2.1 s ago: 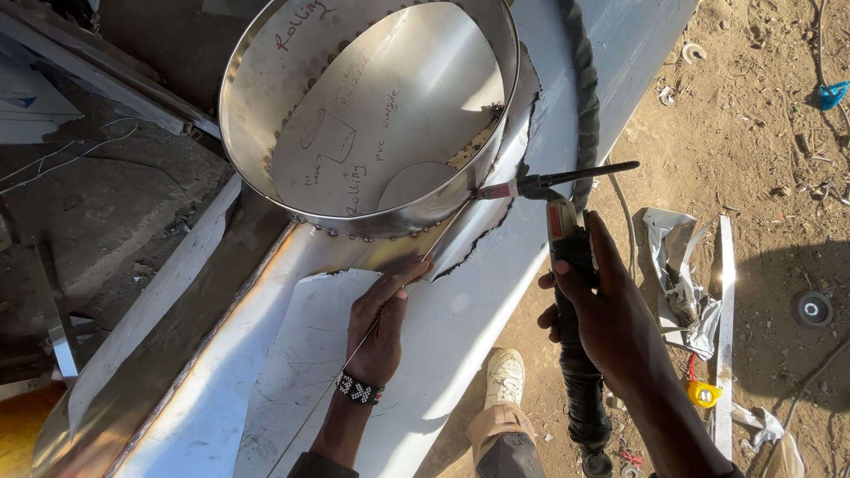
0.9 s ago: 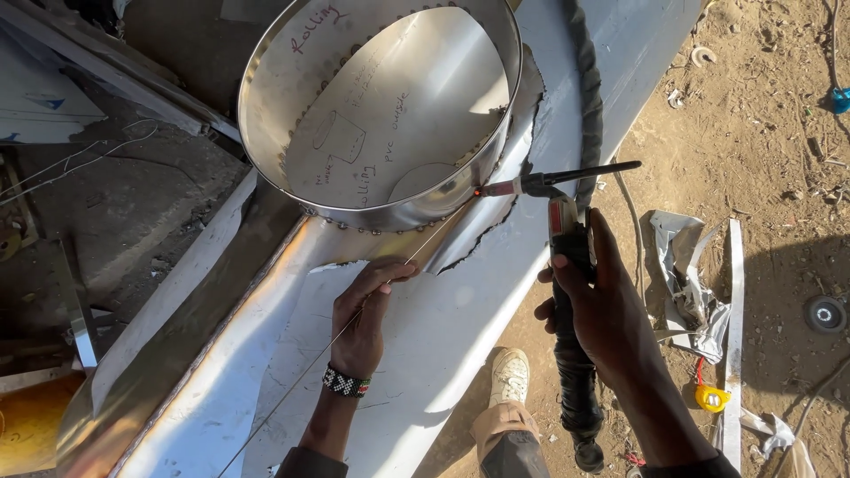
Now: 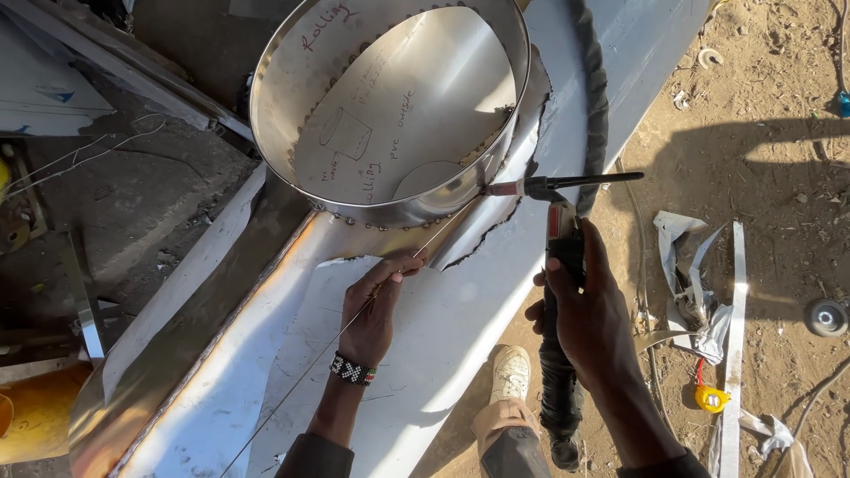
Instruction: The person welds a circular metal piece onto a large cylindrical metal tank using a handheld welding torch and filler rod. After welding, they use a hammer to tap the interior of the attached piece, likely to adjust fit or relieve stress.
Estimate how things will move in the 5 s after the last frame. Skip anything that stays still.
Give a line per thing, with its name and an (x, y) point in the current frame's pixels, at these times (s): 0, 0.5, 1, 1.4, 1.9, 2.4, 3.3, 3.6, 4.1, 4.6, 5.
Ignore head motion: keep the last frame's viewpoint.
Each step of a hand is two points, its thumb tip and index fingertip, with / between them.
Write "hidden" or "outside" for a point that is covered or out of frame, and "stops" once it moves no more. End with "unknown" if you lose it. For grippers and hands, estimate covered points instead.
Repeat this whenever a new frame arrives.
TIG welding torch with black handle and sleeved cable: (566, 252) (571, 252) (572, 262) (554, 265) (545, 272) (546, 274) (552, 268) stops
thin metal filler rod: (344, 331) (337, 335) (337, 332) (333, 337) (332, 341) (330, 343) (330, 341) (334, 339) (336, 341) (334, 341) (327, 343)
left hand: (395, 271)/(420, 266) (392, 274)/(418, 267) (393, 274)/(415, 269) (385, 279)/(409, 275) (387, 279)/(412, 271) (383, 292)/(411, 280) (390, 279)/(416, 272) (391, 278)/(415, 273) (392, 281)/(416, 271) (388, 285)/(411, 279) (384, 283)/(407, 280)
right hand: (555, 261)/(581, 222) (562, 260)/(589, 220) (565, 271)/(592, 227) (546, 277)/(580, 233) (534, 282)/(553, 241) (537, 286)/(553, 240) (541, 283)/(572, 238) (544, 282)/(573, 237) (541, 283)/(564, 237) (543, 280)/(573, 237) (544, 283)/(575, 241)

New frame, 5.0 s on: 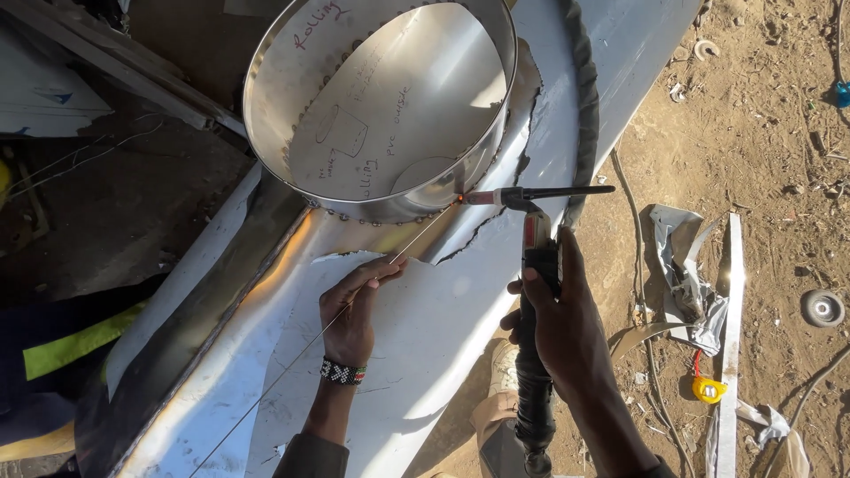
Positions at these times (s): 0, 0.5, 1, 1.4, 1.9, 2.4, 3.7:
TIG welding torch with black handle and sleeved cable: (539, 260) (526, 270) (516, 277) (517, 277) (521, 276) (518, 277) (517, 284)
thin metal filler rod: (320, 335) (315, 340) (318, 339) (317, 339) (318, 340) (316, 342) (298, 368)
left hand: (375, 276)/(398, 273) (372, 279)/(392, 275) (371, 283)/(397, 275) (370, 287)/(395, 284) (373, 282)/(390, 284) (372, 284)/(392, 282) (349, 319)/(368, 321)
right hand: (529, 274)/(560, 233) (515, 282)/(547, 239) (510, 301)/(530, 245) (508, 302)/(531, 245) (509, 285)/(540, 243) (507, 289)/(541, 245) (508, 294)/(537, 255)

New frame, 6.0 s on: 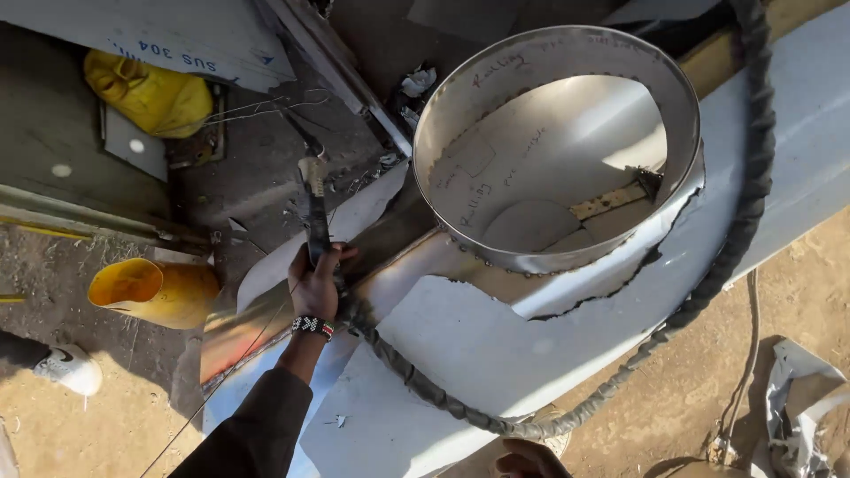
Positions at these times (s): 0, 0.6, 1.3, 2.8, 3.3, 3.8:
TIG welding torch with black handle and sleeved cable: (316, 219) (303, 211) (277, 208) hidden (256, 140) (224, 37)
thin metal filler rod: (228, 377) (281, 335) (250, 348) hidden (200, 185) (156, 75)
left hand: (337, 249)/(344, 252) (328, 240)/(336, 240) (290, 236)/(300, 249) unknown

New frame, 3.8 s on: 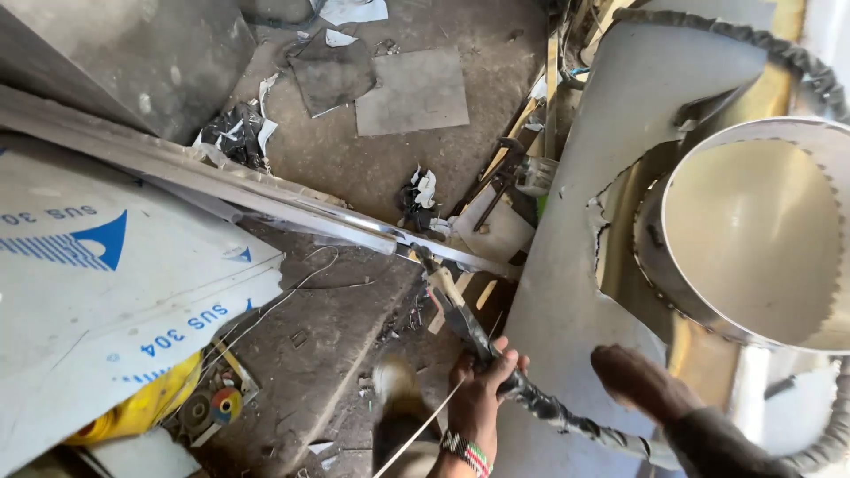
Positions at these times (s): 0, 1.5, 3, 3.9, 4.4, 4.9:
TIG welding torch with black handle and sleeved cable: (464, 319) (433, 226) (639, 79) (698, 57) (665, 63) (727, 17)
thin metal filler rod: (432, 418) hidden (525, 51) (601, 75) (586, 89) (631, 60)
claw hammer with metal pipe handle: hidden (497, 141) (723, 214) (728, 179) (758, 192) (723, 159)
left hand: (512, 353)/(504, 338) (460, 247)/(457, 248) (638, 102)/(630, 115) (702, 77)/(677, 93) (674, 83)/(653, 98) (735, 33)/(718, 56)
right hand: (621, 368)/(612, 379) (496, 129)/(510, 130) (735, 199)/(723, 205) (743, 162)/(733, 177) (766, 176)/(768, 194) (739, 141)/(728, 165)

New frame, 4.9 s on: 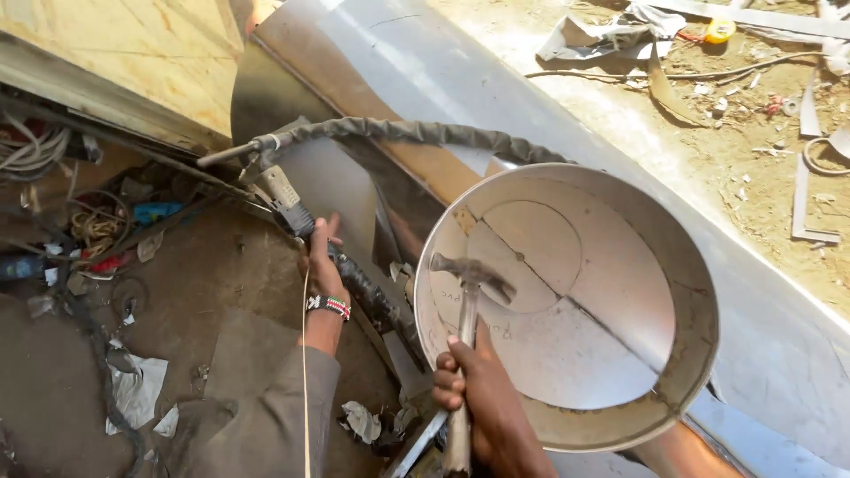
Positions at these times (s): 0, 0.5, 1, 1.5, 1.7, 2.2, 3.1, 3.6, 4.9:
TIG welding torch with black handle and sleeved cable: (299, 220) (301, 217) (309, 226) (314, 232) (310, 228) (321, 231) (339, 265) (341, 285) (353, 309)
thin metal filler rod: (305, 372) (289, 364) (303, 371) (306, 385) (300, 401) (351, 422) (378, 441) (362, 465) (372, 459)
claw hammer with metal pipe handle: (465, 345) (496, 322) (471, 307) (495, 309) (522, 326) (555, 318) (561, 396) (603, 385) (628, 316)
left hand: (321, 227)/(341, 225) (328, 220)/(341, 250) (330, 229)/(346, 253) (335, 235)/(348, 244) (334, 226)/(347, 249) (353, 233)/(346, 249) (369, 281)/(366, 271) (375, 301)/(372, 298) (393, 309)/(391, 332)
right hand: (453, 340)/(473, 309) (494, 312)/(523, 297) (459, 288)/(472, 294) (477, 298)/(488, 308) (501, 310)/(502, 315) (537, 324)/(538, 296) (550, 409)/(554, 405) (580, 386)/(557, 351) (611, 330)/(584, 285)

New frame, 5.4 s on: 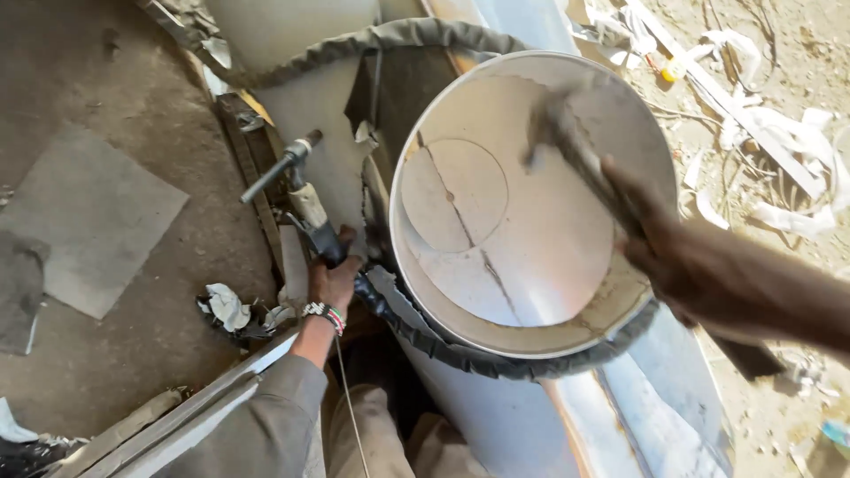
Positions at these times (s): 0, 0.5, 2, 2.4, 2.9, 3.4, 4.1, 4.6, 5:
TIG welding torch with black handle and sleeved cable: (323, 239) (329, 244) (354, 246) (352, 251) (274, 80) (386, 10) (378, 22) (385, 21) (346, 37)
thin metal filler rod: (347, 392) (357, 377) (384, 346) (384, 343) (283, 223) (366, 101) (357, 100) (364, 119) (328, 131)
claw hammer with metal pipe handle: (622, 212) (620, 278) (640, 222) (648, 184) (656, 213) (581, 204) (515, 187) (546, 167) (601, 153)
left hand: (357, 257)/(356, 241) (362, 262)/(364, 245) (390, 246)/(369, 234) (391, 255)/(379, 258) (318, 121)/(318, 78) (413, 57)/outside (397, 74)/(406, 2) (415, 67)/(402, 29) (372, 85)/(351, 64)
right hand: (625, 252)/(605, 173) (607, 257)/(615, 277) (670, 251)/(625, 217) (669, 206)/(640, 186) (654, 265)/(631, 250) (594, 197)/(584, 195) (528, 168)/(526, 187) (554, 159)/(556, 182) (614, 148)/(621, 156)

